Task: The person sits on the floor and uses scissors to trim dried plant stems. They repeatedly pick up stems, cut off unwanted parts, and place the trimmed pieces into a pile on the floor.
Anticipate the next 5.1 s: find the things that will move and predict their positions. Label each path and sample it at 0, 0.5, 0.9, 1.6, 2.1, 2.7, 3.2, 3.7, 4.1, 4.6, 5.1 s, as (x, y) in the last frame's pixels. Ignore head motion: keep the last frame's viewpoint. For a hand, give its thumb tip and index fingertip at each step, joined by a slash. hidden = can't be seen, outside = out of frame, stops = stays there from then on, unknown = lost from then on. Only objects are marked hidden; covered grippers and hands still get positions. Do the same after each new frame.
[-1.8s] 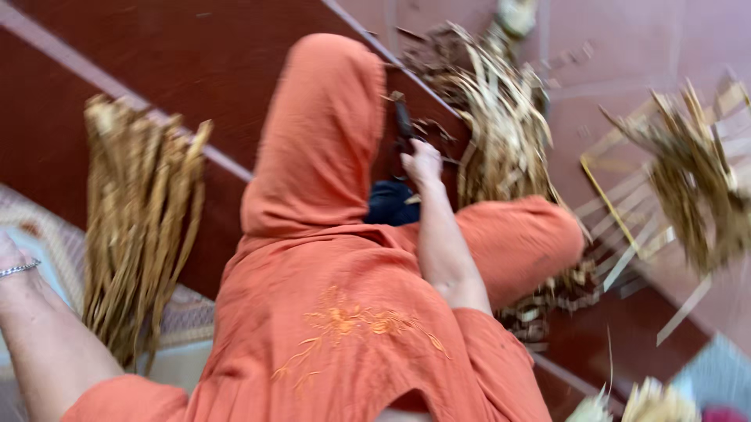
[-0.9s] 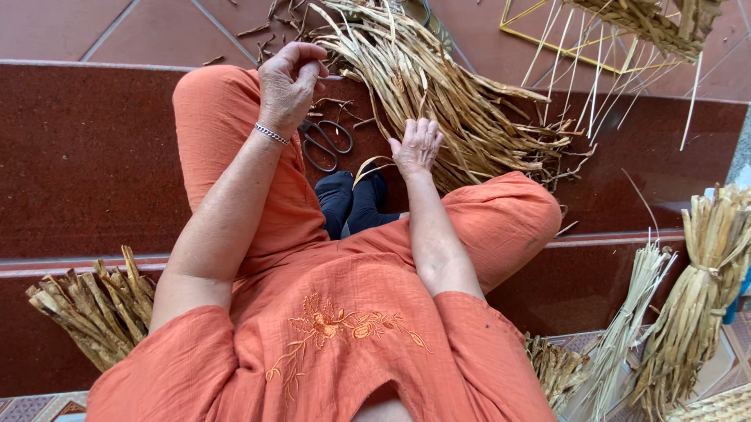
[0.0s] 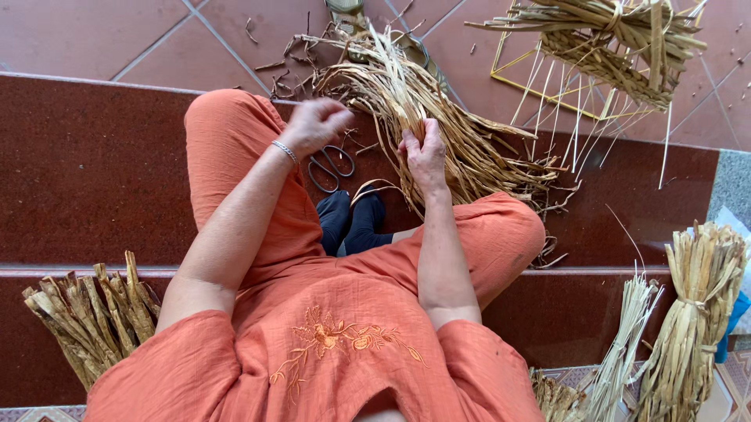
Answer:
small bunch of dried stems: (413, 121) (333, 139) (298, 143) (255, 125) (279, 136) (310, 132) (304, 129) (306, 132) (313, 134) stops
left hand: (355, 113)/(357, 112) (351, 149)/(362, 144) (246, 96)/(262, 97) (269, 113)/(275, 109) (316, 148)/(309, 135) (307, 166)/(317, 174) (288, 161)/(303, 170) (286, 166)/(301, 177) (280, 172)/(294, 186) (259, 187)/(272, 186) (260, 189)/(272, 198)
right hand: (400, 124)/(407, 120) (342, 169)/(351, 150) (357, 188)/(362, 176) (353, 151)/(324, 155) (354, 148)/(323, 147) (310, 116)/(291, 111) (313, 91)/(298, 87) (319, 96)/(306, 90) (340, 81)/(333, 86) (357, 71)/(351, 73) (350, 72)/(347, 78)

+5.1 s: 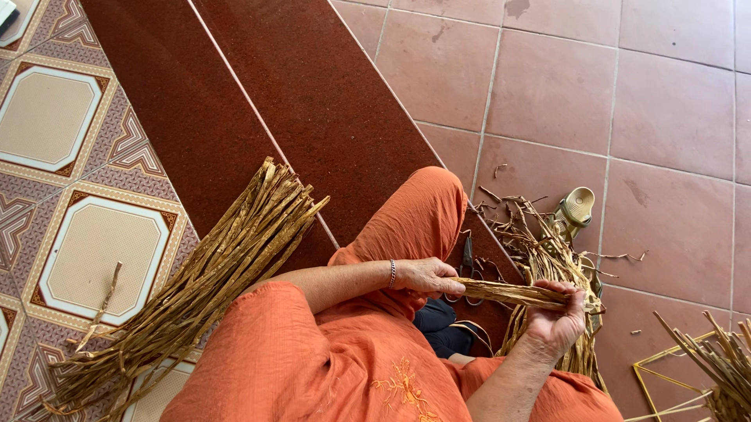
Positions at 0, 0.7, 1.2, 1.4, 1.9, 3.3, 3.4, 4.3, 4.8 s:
small bunch of dried stems: (519, 294) (514, 289) (501, 264) (500, 262) (497, 262) (500, 257) stops
left hand: (463, 288)/(455, 298) (437, 272)/(433, 279) (403, 236)/(403, 238) (402, 234)/(401, 238) (400, 235)/(400, 237) (405, 237)/(404, 241) stops
right hand: (585, 290)/(580, 291) (599, 298)/(593, 294) (601, 288)/(585, 285) (605, 292)/(586, 286) (597, 289)/(585, 292) (595, 292)/(585, 292) stops

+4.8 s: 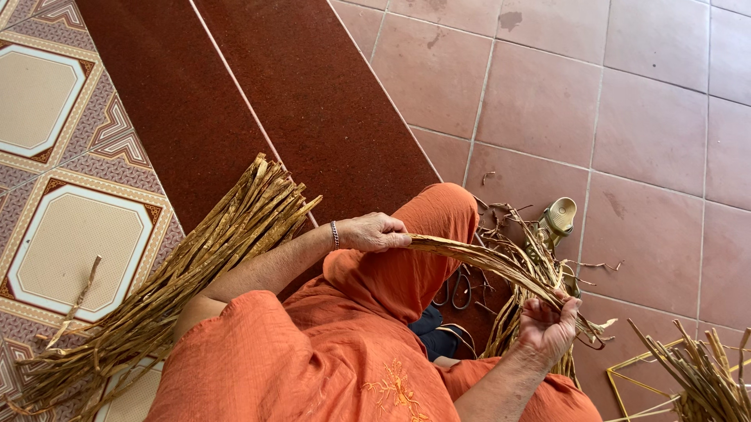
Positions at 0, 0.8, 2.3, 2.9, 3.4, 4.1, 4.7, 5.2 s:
black metal scissors: (454, 281) (454, 281) (454, 281) (454, 281) (454, 281) (476, 263) (484, 264) (495, 315)
small bunch of dried stems: (495, 261) (495, 263) (459, 230) (462, 247) (503, 267) (445, 204) (442, 209) (428, 234)
left hand: (408, 240)/(405, 246) (409, 240)/(405, 246) (328, 182)/(331, 184) (331, 190)/(334, 188) (494, 274)/(509, 245) (519, 197)/(517, 213) (506, 213)/(505, 214) (492, 247)/(491, 248)
right hand: (580, 303)/(570, 303) (580, 305)/(566, 303) (586, 269)/(578, 267) (585, 290)/(584, 287) (549, 282)/(553, 277) (462, 275)/(482, 265) (468, 259)/(478, 261) (498, 321)/(483, 296)

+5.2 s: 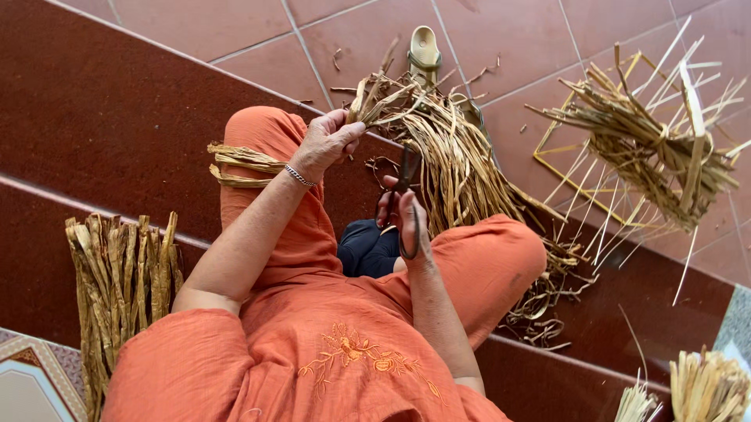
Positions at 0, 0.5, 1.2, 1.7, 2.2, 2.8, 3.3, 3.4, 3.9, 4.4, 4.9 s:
black metal scissors: (402, 190) (406, 204) (402, 193) (394, 195) (393, 190) (434, 192) (452, 202) (448, 206) (437, 201) (439, 192) (451, 192)
small bunch of dried stems: (293, 162) (309, 170) (318, 174) (320, 175) (316, 173) (312, 176) (309, 179) (307, 179) (302, 179) stops
left hand: (360, 127)/(362, 128) (367, 138)/(374, 137) (364, 137)/(394, 146) (369, 137)/(397, 141) (369, 127)/(388, 135) (380, 166)/(386, 157) (382, 161)/(383, 157) (379, 154)/(380, 153) (375, 154)/(375, 158) (373, 154)/(375, 159) (367, 147)/(373, 155)
right hand: (411, 192)/(389, 178) (392, 204)/(394, 183) (388, 196)/(392, 179) (385, 202)/(383, 189) (386, 199)/(377, 190) (419, 188)/(423, 170) (455, 195)/(425, 188) (458, 198)/(422, 189) (441, 190)/(414, 188) (459, 185)/(407, 177) (467, 176)/(419, 175)

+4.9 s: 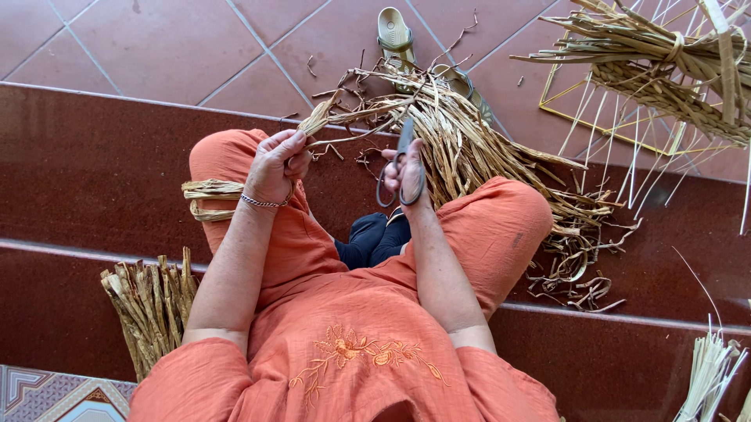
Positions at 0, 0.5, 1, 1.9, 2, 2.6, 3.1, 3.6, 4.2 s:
black metal scissors: (401, 161) (370, 151) (373, 160) (333, 164) (333, 160) (331, 148) (314, 151) (312, 170) (333, 171)
small bunch of dried stems: (250, 188) (250, 192) (220, 110) (142, 408) (157, 400) (168, 376) hidden hidden hidden
left hand: (299, 136)/(309, 143) (298, 154)/(308, 163) (233, 134)/(231, 114) outside outside (126, 397)/(101, 417) (187, 245)/(177, 244) (295, 134)/(293, 129) (374, 126)/(375, 125)
right hand: (424, 140)/(381, 152) (393, 134)/(346, 147) (360, 149)/(371, 155) (355, 167)/(351, 137) (351, 164)/(346, 134) (336, 158)/(349, 130) (329, 159)/(327, 138) (329, 168)/(333, 156) (423, 167)/(453, 145)

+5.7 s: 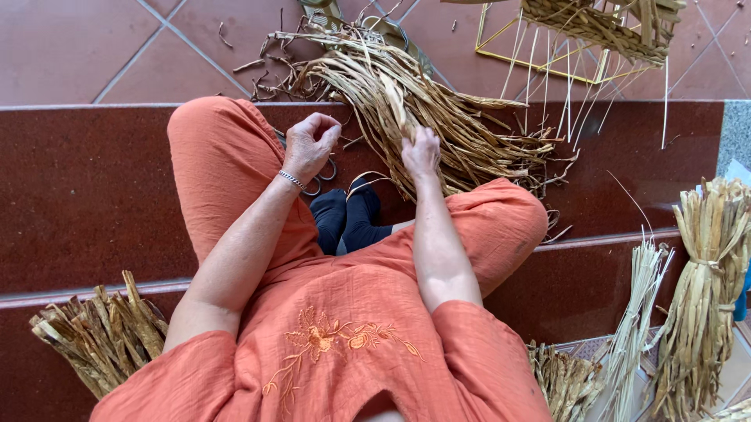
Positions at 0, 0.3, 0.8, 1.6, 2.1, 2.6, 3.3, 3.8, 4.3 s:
small bunch of dried stems: (405, 123) (395, 147) (381, 164) (123, 154) (240, 91) (281, 109) (305, 107) (285, 101) (272, 102)
left hand: (339, 126)/(339, 125) (359, 125)/(368, 126) (367, 180)/(371, 192) (66, 316)/(43, 296) (248, 87)/(244, 73) (290, 110)/(283, 98) (318, 142)/(324, 146) (296, 135)/(307, 137) (307, 159)/(289, 136)
right hand: (398, 131)/(407, 125) (411, 107)/(396, 105) (396, 113)/(385, 109) (419, 82)/(404, 81) (364, 110)/(341, 118) (321, 149)/(318, 141) (325, 124)/(324, 122) (314, 123)/(312, 123) (290, 134)/(298, 136)

